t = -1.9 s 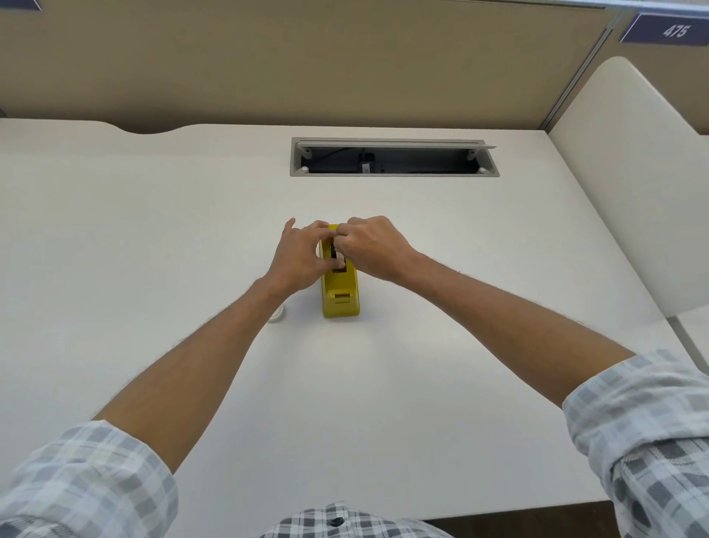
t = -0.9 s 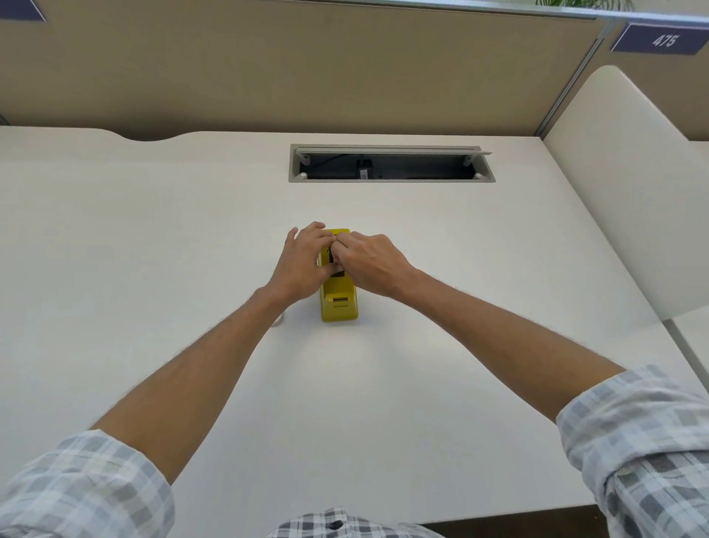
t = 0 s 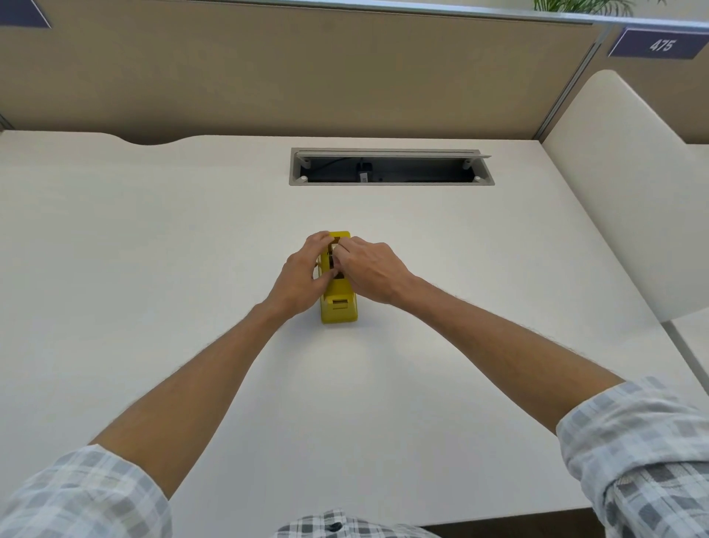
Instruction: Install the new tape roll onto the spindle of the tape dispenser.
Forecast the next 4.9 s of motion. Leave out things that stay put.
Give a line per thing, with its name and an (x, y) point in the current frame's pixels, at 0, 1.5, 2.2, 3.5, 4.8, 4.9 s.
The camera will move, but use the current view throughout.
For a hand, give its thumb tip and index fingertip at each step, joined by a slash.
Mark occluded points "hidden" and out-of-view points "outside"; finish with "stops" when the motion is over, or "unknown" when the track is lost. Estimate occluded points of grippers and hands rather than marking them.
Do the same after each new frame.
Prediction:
right hand: (340, 264)/(341, 258) (347, 262)/(349, 261) (345, 264)/(345, 263) (360, 302)/(353, 300) (357, 312)/(355, 318) (355, 312)/(355, 316)

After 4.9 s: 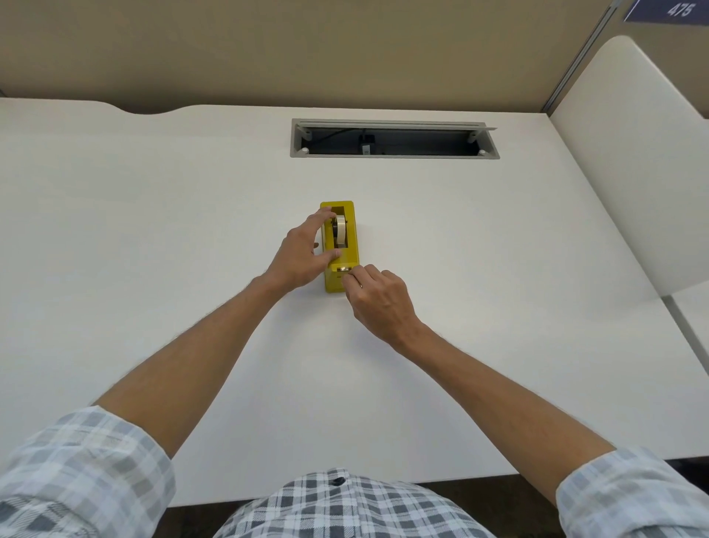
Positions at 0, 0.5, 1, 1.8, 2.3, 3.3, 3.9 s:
left hand: (341, 252)/(334, 213) (340, 252)/(334, 213) (340, 252)/(332, 209) (345, 280)/(337, 253) (345, 280)/(338, 261) (341, 284)/(340, 263) (290, 295)/(269, 270)
right hand: (357, 282)/(357, 286) (356, 277)/(358, 285) (350, 283)/(357, 285) (349, 296)/(357, 300) (349, 275)/(352, 258) (353, 282)/(355, 263) (354, 282)/(358, 259)

